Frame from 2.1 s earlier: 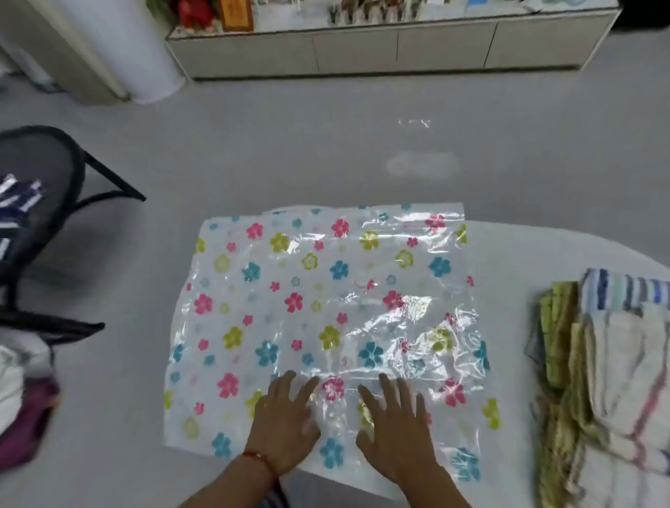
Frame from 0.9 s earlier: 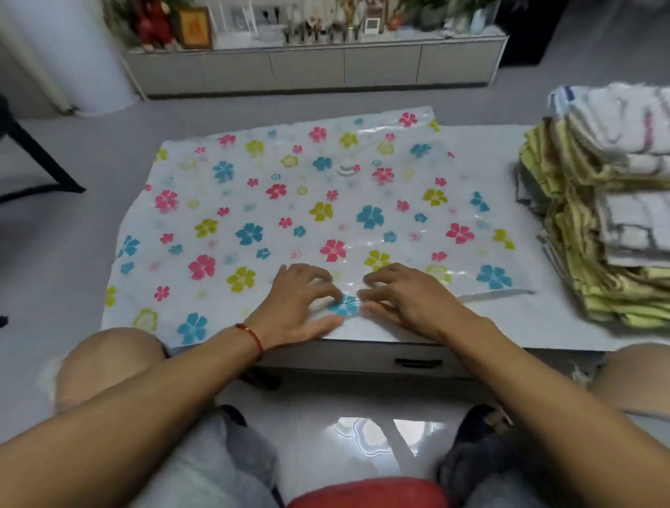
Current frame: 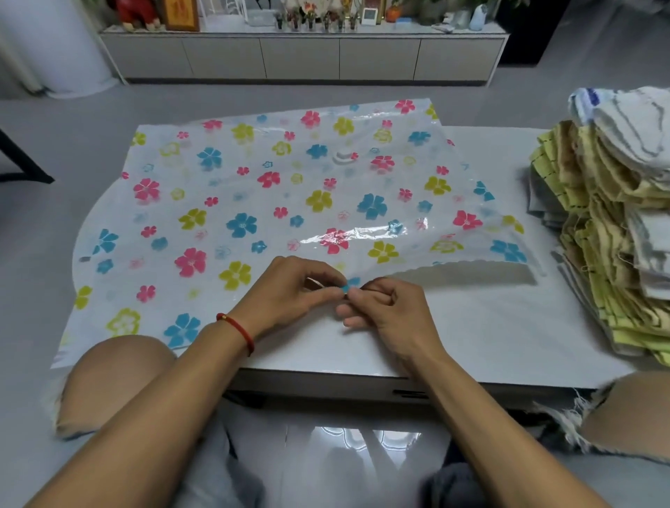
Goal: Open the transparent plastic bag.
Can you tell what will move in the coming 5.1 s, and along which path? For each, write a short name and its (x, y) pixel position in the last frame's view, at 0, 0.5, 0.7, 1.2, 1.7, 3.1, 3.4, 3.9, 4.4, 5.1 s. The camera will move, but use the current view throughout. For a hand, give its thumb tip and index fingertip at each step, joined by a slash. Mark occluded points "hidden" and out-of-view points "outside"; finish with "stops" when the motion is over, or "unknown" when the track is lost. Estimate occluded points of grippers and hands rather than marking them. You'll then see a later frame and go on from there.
flower-printed transparent plastic bag: (293, 204) (293, 209) (296, 208) (306, 200) (298, 206) (277, 201) (283, 209) (308, 206) (324, 213) (328, 215)
left hand: (343, 291)/(347, 280) (339, 294)/(347, 286) (350, 287)/(354, 280) (331, 256)/(334, 252) (347, 296)/(358, 257) (299, 256)/(322, 186) (305, 240)/(326, 157) (261, 246)/(284, 237) (250, 271)/(280, 245) (194, 270)/(221, 248)
right hand: (351, 288)/(348, 295) (351, 292)/(346, 303) (361, 293)/(361, 317) (367, 309)/(362, 331) (372, 303)/(360, 287) (455, 300)/(468, 253) (457, 306)/(472, 266) (326, 299)/(312, 298) (269, 286)/(261, 290) (224, 277)/(211, 268)

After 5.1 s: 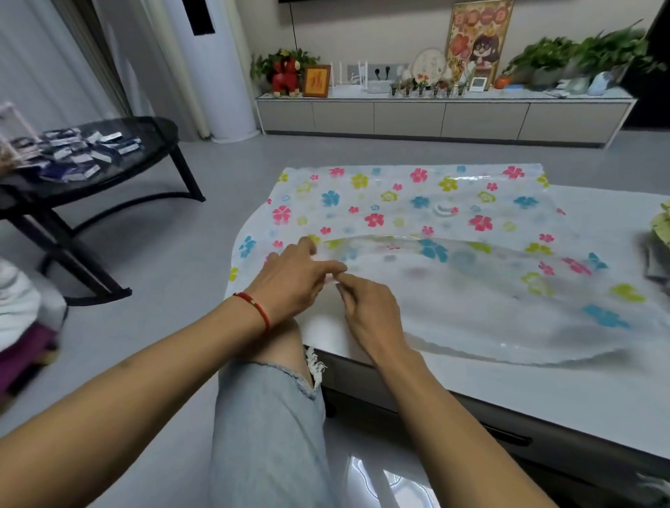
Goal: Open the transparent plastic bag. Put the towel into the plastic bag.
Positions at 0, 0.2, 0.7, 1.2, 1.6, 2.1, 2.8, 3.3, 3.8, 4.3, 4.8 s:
flower-printed transparent plastic bag: (424, 251) (424, 258) (426, 229) (428, 241) (434, 252) (408, 253) (419, 253) (401, 250) (409, 252) (417, 251) (421, 252)
white towel with red, blue and brown stripes: outside outside outside outside outside outside outside (555, 297) (495, 221) stops
left hand: (323, 272)/(343, 260) (289, 239)/(316, 231) (264, 139)/(284, 137) (304, 189)/(340, 165) (424, 227)/(442, 210) (455, 247)/(475, 204) (454, 254)/(481, 201) (455, 220)/(489, 149) (465, 229)/(504, 155) (481, 224)/(515, 152) (482, 225)/(507, 156)
right hand: (343, 282)/(333, 274) (342, 308)/(341, 322) (355, 356)/(348, 350) (382, 297)/(383, 315) (420, 308)/(462, 284) (605, 292)/(593, 280) outside (623, 271)/(569, 238) (506, 239)/(507, 227) (563, 261)/(545, 263) outside

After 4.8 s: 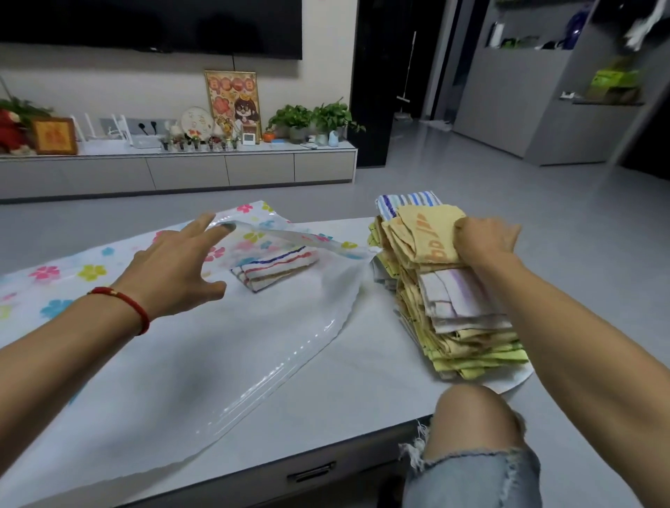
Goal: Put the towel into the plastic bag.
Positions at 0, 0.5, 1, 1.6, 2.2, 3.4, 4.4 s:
flower-printed transparent plastic bag: (173, 335) (142, 333) (136, 352) (136, 346) (169, 356) (167, 330) (157, 334)
yellow towel with orange lettering: (431, 233) (405, 277) (178, 299) (172, 300) stops
white towel with pastel stripes: (461, 296) (461, 296) (461, 296) (461, 296) (460, 280) (70, 351) hidden
left hand: (230, 287)/(232, 220) (216, 275)/(219, 201) (198, 270)/(213, 192) (207, 287)/(223, 214) (183, 344)/(212, 294) (55, 351)/(109, 226) (106, 346)/(131, 250)
right hand: (471, 238)/(463, 237) (419, 250)/(384, 238) (197, 311)/(193, 294) (212, 312)/(201, 301) (481, 275)/(489, 256) (40, 386)/(35, 368) (128, 383)/(98, 380)

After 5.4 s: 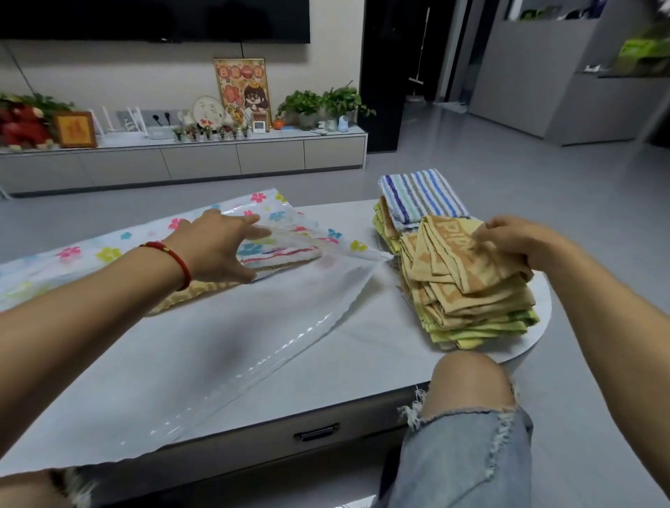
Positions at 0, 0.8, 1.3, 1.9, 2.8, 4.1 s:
flower-printed transparent plastic bag: (188, 309) (138, 317) (156, 310) (154, 304) (172, 311) (126, 303)
yellow towel with orange lettering: (461, 255) (230, 282) (252, 240) (270, 243) stops
yellow towel with orange lettering: (476, 299) (476, 299) (476, 299) (476, 299) (457, 273) (181, 256)
left hand: (257, 277)/(272, 227) (238, 219)/(246, 155) (229, 215)/(236, 151) (236, 213)/(241, 151) (233, 274)/(247, 235) (146, 225)/(164, 147)
right hand: (472, 237)/(479, 240) (264, 268)/(241, 250) (271, 236)/(270, 217) (276, 247)/(287, 228) (487, 269)/(470, 250) (184, 259)/(187, 245)

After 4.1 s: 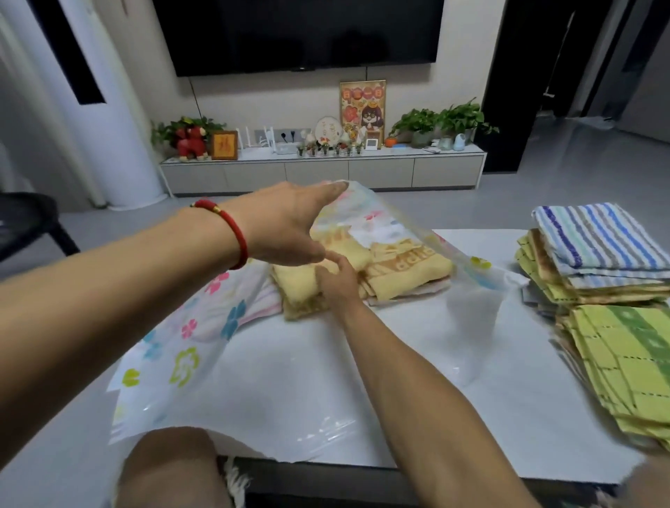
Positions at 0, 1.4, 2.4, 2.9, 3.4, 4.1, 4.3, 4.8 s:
flower-printed transparent plastic bag: (298, 319) (325, 338) (329, 319) (329, 304) (336, 308) (313, 330) (323, 330) (338, 327)
green and yellow checked towel: (626, 356) (668, 369) (325, 364) (247, 280) (248, 286) (234, 293) stops
left hand: (326, 247)/(349, 173) (389, 302)/(401, 245) (231, 342)/(272, 243) (225, 334)/(267, 211) (247, 339)/(277, 230) (382, 331)/(385, 288) (421, 342)/(431, 303) (421, 300)/(448, 236)
right hand: (322, 274)/(324, 260) outside (354, 327)/(333, 295) (229, 307)/(239, 280) (232, 312)/(241, 291) (469, 363)/(458, 347) (609, 353)/(594, 343) (404, 307)/(409, 284)

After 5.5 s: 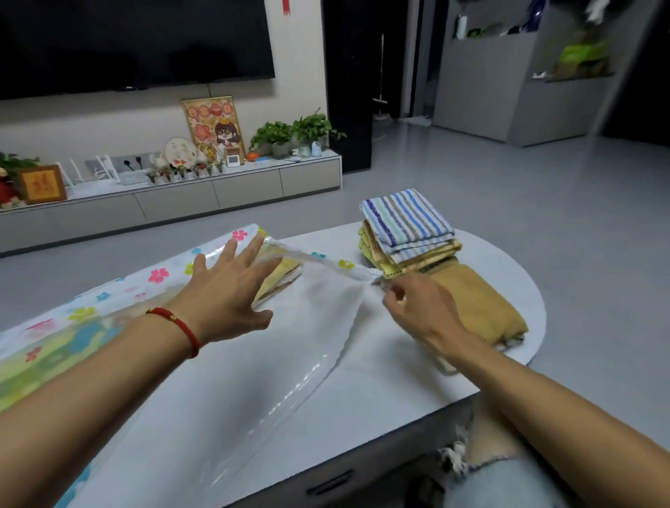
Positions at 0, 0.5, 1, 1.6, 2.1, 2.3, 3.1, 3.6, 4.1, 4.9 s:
flower-printed transparent plastic bag: (183, 361) (177, 379) (153, 390) (142, 388) (147, 385) (162, 388) (154, 392) (156, 386) (151, 386) (185, 374)
tan towel: (476, 306) (456, 309) (422, 328) (293, 309) (291, 312) (285, 349) stops
white towel with red, blue and brown stripes: (482, 357) (482, 357) (482, 357) (482, 357) (482, 357) (482, 357) (444, 371) (270, 292) (283, 299) (295, 300)
left hand: (273, 310)/(281, 249) (271, 315)/(287, 259) (258, 306)/(274, 245) (254, 299)/(261, 240) (255, 303)/(263, 247) (259, 304)/(265, 249) (248, 317)/(260, 270) (236, 281)/(241, 235) (240, 287)/(241, 237) (264, 287)/(264, 246)
right hand: (391, 293)/(394, 301) (482, 301)/(476, 280) (438, 292)/(411, 286) (305, 315)/(299, 301) (316, 320)/(311, 310) (410, 321)/(417, 336) (437, 340)/(422, 337) (294, 303)/(288, 285) (308, 308)/(308, 274) (405, 226)/(406, 217)

